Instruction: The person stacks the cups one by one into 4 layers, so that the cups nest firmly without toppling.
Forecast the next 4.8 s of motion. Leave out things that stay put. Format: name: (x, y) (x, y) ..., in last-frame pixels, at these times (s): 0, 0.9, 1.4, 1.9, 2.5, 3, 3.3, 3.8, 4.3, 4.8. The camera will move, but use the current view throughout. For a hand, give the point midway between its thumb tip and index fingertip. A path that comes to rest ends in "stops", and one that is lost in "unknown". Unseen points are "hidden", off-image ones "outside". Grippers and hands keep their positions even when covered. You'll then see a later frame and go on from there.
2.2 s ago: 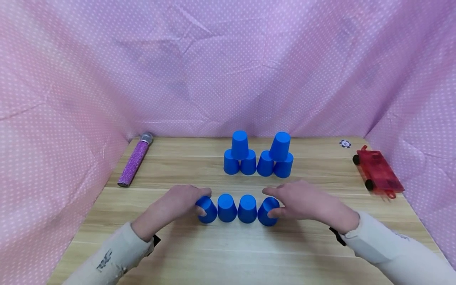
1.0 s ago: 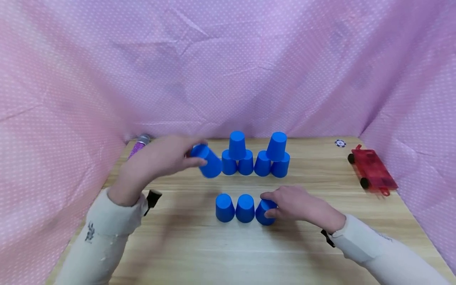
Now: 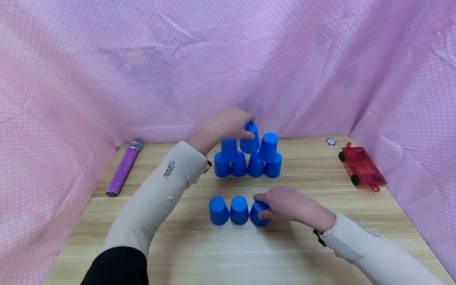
blue plastic cup: (249, 138) (249, 147) stops
left hand: (253, 130) (253, 141) (252, 142) (251, 142) (248, 137) (223, 194) (219, 203) (217, 207) (217, 209) (218, 211)

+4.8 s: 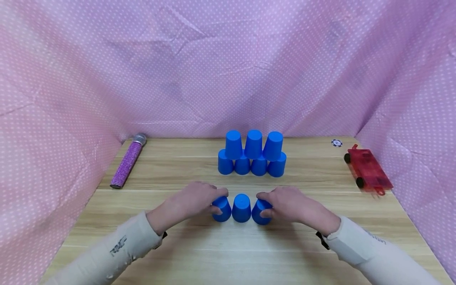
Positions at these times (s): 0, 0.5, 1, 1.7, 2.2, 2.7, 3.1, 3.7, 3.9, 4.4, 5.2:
blue plastic cup: (261, 211) (262, 212) (262, 212) (267, 188) (273, 152) (275, 135) (272, 125) (269, 123) stops
right hand: (259, 209) (259, 210) (259, 210) (265, 183) (270, 146) (273, 126) (270, 116) (265, 113) (265, 113) (264, 113) (268, 106)

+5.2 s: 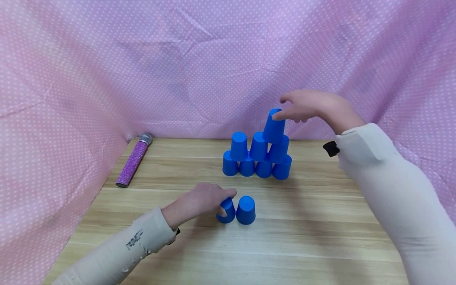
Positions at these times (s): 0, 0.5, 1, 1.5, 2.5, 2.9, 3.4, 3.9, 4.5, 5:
blue plastic cup: (226, 211) (225, 209) (225, 209) (225, 209) (225, 210) (220, 196) (221, 146) (244, 119) (249, 123) (249, 123)
left hand: (226, 212) (226, 211) (226, 210) (225, 210) (225, 211) (222, 194) (222, 142) (245, 108) (254, 111) (254, 111)
right hand: (276, 107) (257, 182) (242, 207) (242, 209) stops

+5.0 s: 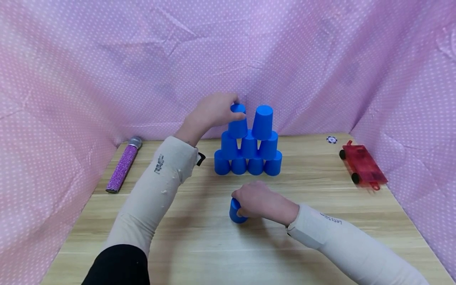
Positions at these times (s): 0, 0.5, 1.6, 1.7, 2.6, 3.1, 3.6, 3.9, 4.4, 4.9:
left hand: (241, 109) (240, 110) (242, 111) (242, 110) (206, 153) (217, 167) (220, 165) stops

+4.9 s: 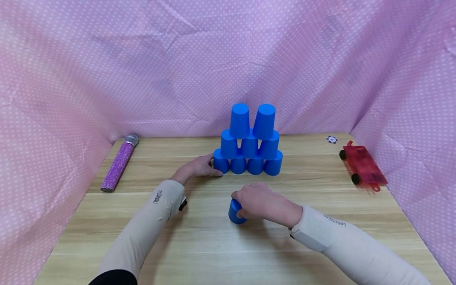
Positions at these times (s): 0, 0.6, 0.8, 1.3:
blue plastic cup: (237, 211) (239, 211) (245, 186) (267, 90)
right hand: (234, 212) (237, 209) (246, 188) (267, 81)

